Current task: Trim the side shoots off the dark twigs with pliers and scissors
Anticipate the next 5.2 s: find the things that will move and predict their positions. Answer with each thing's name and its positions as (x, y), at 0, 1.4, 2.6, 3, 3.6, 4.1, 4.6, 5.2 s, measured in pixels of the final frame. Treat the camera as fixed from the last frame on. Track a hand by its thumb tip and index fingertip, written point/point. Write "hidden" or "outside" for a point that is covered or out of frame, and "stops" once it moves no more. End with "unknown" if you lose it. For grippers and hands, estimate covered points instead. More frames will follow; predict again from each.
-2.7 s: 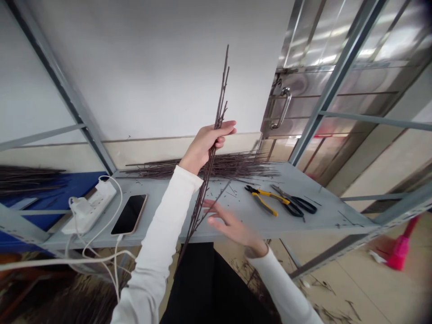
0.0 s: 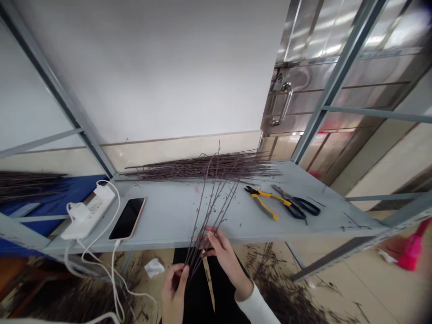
dark branching twig: (208, 216) (218, 196) (203, 196) (205, 196) (208, 202) (209, 203) (210, 206) (200, 220)
left hand: (189, 268)/(186, 270) (198, 234)/(197, 232) (184, 241)/(181, 239) (186, 245)/(183, 243) (188, 247)/(186, 246) (186, 250)/(185, 248) (189, 250)/(187, 250) (183, 247)/(181, 245)
right hand: (208, 232)/(204, 230) (212, 215)/(210, 216) (217, 215)/(226, 220) (213, 219)/(220, 230) (197, 236)/(221, 190) (235, 220)/(236, 235) (205, 201)/(205, 203) (208, 204)/(205, 204)

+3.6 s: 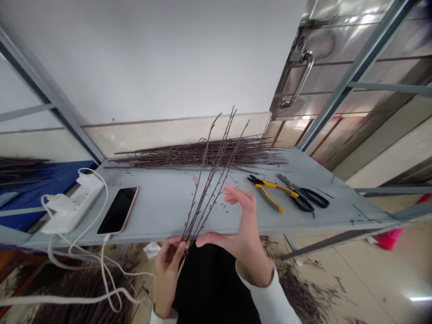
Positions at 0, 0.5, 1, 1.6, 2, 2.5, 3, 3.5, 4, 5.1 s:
dark branching twig: (208, 193) (208, 194) (210, 198) (198, 214) (199, 211) (200, 206) (197, 207) (204, 207) (208, 209) (212, 196)
left hand: (185, 244)/(183, 242) (184, 247)/(182, 244) (186, 247)/(185, 245) (179, 243)/(178, 240) (177, 237)/(175, 236) (180, 234)/(178, 233) (182, 236)/(179, 234) (186, 245)/(184, 242) (188, 250)/(186, 247) unknown
right hand: (197, 241)/(229, 186) (240, 217)/(241, 234) (205, 195)/(204, 196) (209, 197)/(205, 196) (208, 194)/(202, 196) (211, 195)/(209, 191) (214, 198)/(216, 193) (212, 201)/(214, 197) (208, 200)/(212, 197) (206, 199)/(208, 197)

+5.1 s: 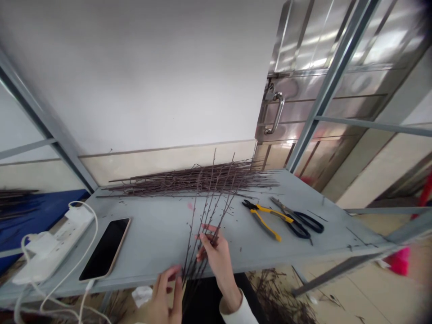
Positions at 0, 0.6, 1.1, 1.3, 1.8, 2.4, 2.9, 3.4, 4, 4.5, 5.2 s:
dark branching twig: (208, 227) (216, 224) (215, 229) (215, 235) (211, 234) (211, 229) (213, 227) (217, 241) (209, 246) (208, 249) (208, 244)
dark-handled scissors: (295, 218) (295, 218) (295, 218) (295, 218) (295, 218) (294, 216) (309, 209) (285, 194) (229, 268) outside (232, 269)
right hand: (201, 231)/(204, 228) (208, 240)/(209, 240) (210, 236)/(210, 235) (215, 241)/(216, 233) (312, 224)/(309, 220) (301, 225)/(303, 221) (315, 218)/(310, 209) (279, 193)/(276, 212) (227, 263)/(224, 292) outside (226, 275)/(232, 291)

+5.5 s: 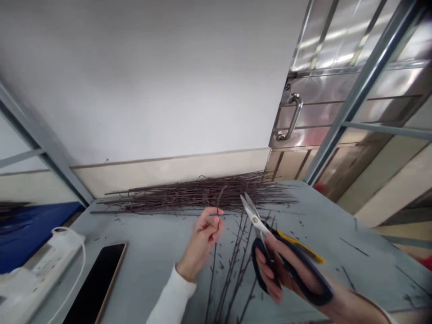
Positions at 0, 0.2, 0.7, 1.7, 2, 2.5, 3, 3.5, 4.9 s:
dark branching twig: (227, 270) (227, 258) (225, 264) (226, 268) (229, 273) (233, 272) (233, 279) (232, 276) (220, 282)
dark-handled scissors: (269, 241) (255, 228) (250, 227) (268, 230) (289, 216) (259, 184) (269, 186) (252, 200) (282, 266)
left hand: (220, 217)/(220, 215) (221, 216)/(221, 217) (224, 215)/(222, 217) (217, 221)/(214, 217) (215, 221)/(211, 215) (225, 222)/(223, 221) (227, 221)/(221, 220) (241, 235)/(228, 222) (227, 232)/(223, 222)
right hand: (264, 237)/(262, 269) (254, 219)/(255, 249) (247, 219)/(247, 253) (265, 221)/(264, 249) (287, 206)/(274, 226) (240, 192)/(239, 190) (257, 188)/(269, 190) (248, 205)/(254, 205) (268, 272)/(270, 290)

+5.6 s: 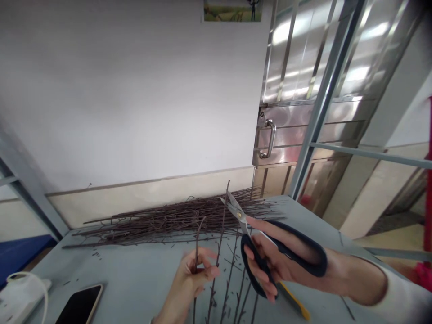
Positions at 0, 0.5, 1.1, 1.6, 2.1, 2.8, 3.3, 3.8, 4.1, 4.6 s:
dark branching twig: (223, 279) (223, 285) (217, 303) outside outside (217, 306) (221, 295) (220, 299) (219, 305) (216, 296)
dark-handled scissors: (255, 236) (254, 240) (272, 241) outside outside (256, 314) (252, 230) (245, 236) (236, 245) (285, 288)
left hand: (217, 268)/(215, 260) (217, 270)/(214, 264) (208, 266)/(205, 256) (213, 251)/(215, 243) (216, 250)/(218, 241) (217, 261)/(215, 251) (220, 266)/(216, 256) (217, 266)/(212, 253) (217, 264)/(212, 252) (209, 273)/(206, 256)
right hand: (250, 218)/(254, 262) (243, 225)/(259, 273) (269, 231)/(272, 267) outside outside unknown

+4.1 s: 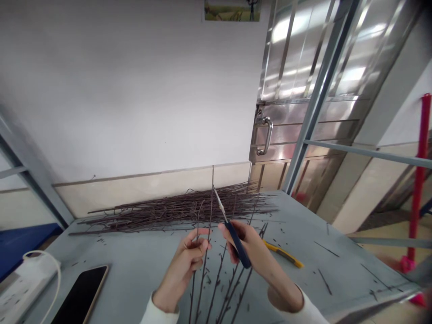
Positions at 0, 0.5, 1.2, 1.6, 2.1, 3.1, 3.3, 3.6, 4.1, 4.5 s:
dark branching twig: (213, 274) (210, 269) (211, 299) (210, 294) (214, 291) (221, 290) (219, 288) (213, 287) (208, 290) (212, 295)
dark-handled scissors: (229, 226) (268, 257) (224, 265) (250, 273) (261, 249) (259, 232) (255, 227) (272, 212) (227, 220) (228, 216)
left hand: (212, 242)/(208, 234) (205, 250)/(202, 238) (210, 244)/(208, 239) (208, 240)/(203, 235) (213, 240)/(208, 244) (218, 238)/(209, 224) (214, 237)/(203, 222) (208, 236)/(200, 222) (208, 246)/(205, 230) (203, 260)/(202, 244)
right hand: (217, 227)/(229, 238) (254, 253)/(257, 280) (210, 269)/(226, 283) (235, 278)/(247, 287) (256, 258)/(267, 247) (257, 234)/(274, 232) (261, 230)/(272, 228) (259, 216)/(272, 231) (219, 224)/(213, 224) (210, 222)/(211, 221)

